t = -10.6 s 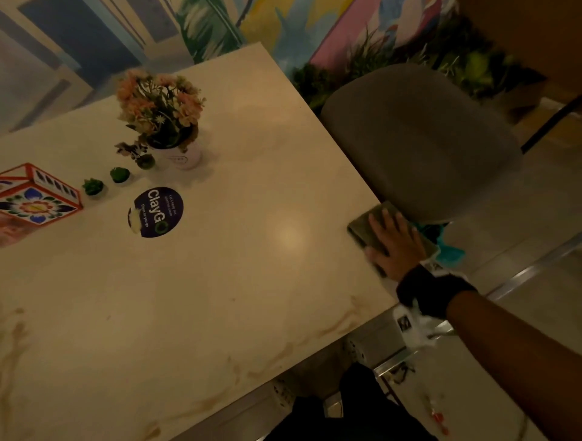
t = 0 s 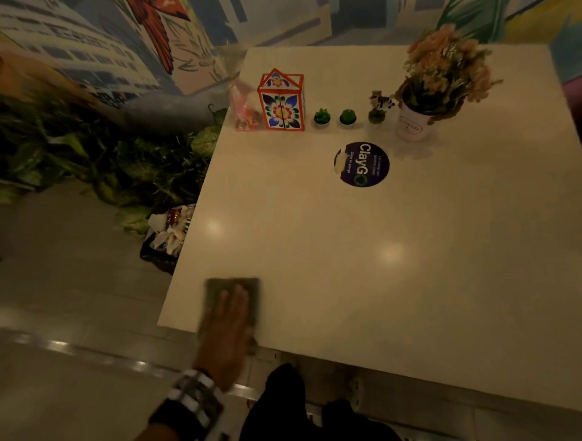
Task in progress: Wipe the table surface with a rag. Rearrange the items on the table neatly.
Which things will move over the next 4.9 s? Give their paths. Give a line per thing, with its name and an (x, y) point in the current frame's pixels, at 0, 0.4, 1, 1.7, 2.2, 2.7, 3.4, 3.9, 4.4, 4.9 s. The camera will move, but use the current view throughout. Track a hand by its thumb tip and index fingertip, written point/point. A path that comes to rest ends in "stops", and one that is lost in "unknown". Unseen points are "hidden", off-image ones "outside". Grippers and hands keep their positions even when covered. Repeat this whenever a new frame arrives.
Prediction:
pot of orange flowers: (436, 82) (436, 82) (436, 82) (436, 82) (436, 82) (436, 82) (436, 82) (438, 85) (487, 110) (506, 147)

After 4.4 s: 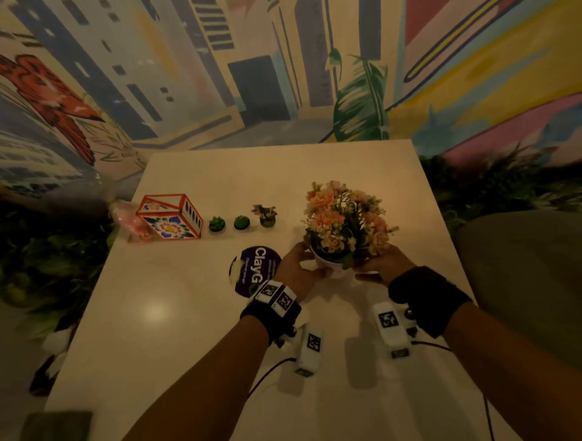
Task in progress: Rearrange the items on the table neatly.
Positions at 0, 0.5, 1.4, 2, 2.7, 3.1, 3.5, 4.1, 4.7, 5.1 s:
pot of orange flowers: (346, 227) (369, 258) (373, 255) (379, 256) stops
tiny potted plant with purplish leaves: (266, 216) (266, 216) (266, 216) (266, 216) (266, 216) (265, 221) (294, 288) (305, 278) stops
small round green succulent: (242, 223) (242, 223) (242, 223) (242, 223) (244, 222) (247, 232) (261, 276) (281, 279) stops
small spiky green succulent: (216, 225) (216, 225) (216, 225) (216, 225) (216, 225) (216, 225) (216, 225) (216, 225) (216, 225) (229, 244)
left hand: (331, 268)/(319, 244) (335, 299)/(322, 271) (360, 303)/(334, 258) (249, 260)/(244, 253) (237, 237)/(245, 207) (241, 239)/(248, 223) (263, 280)/(265, 258) (279, 284)/(283, 265) (249, 274)/(248, 248) (215, 238)/(227, 213)
right hand: (353, 271)/(351, 259) (381, 302)/(378, 282) (376, 304)/(373, 286) (305, 338)/(302, 323) (258, 232)/(277, 207) (261, 231)/(267, 227) (287, 295)/(288, 279) (302, 285)/(300, 269) (305, 294)/(312, 269) (306, 323)/(314, 296)

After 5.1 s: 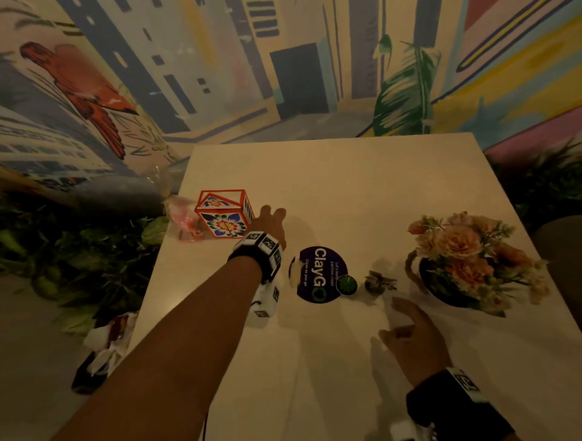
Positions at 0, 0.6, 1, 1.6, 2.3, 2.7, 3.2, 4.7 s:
small spiky green succulent: (286, 243) (311, 279) (312, 282) (313, 288) stops
red house-shaped floral box: (225, 215) (225, 215) (225, 215) (225, 215) (226, 214) (248, 245) (264, 268) (265, 266)
left hand: (273, 237)/(283, 210) (313, 280)/(317, 258) unknown

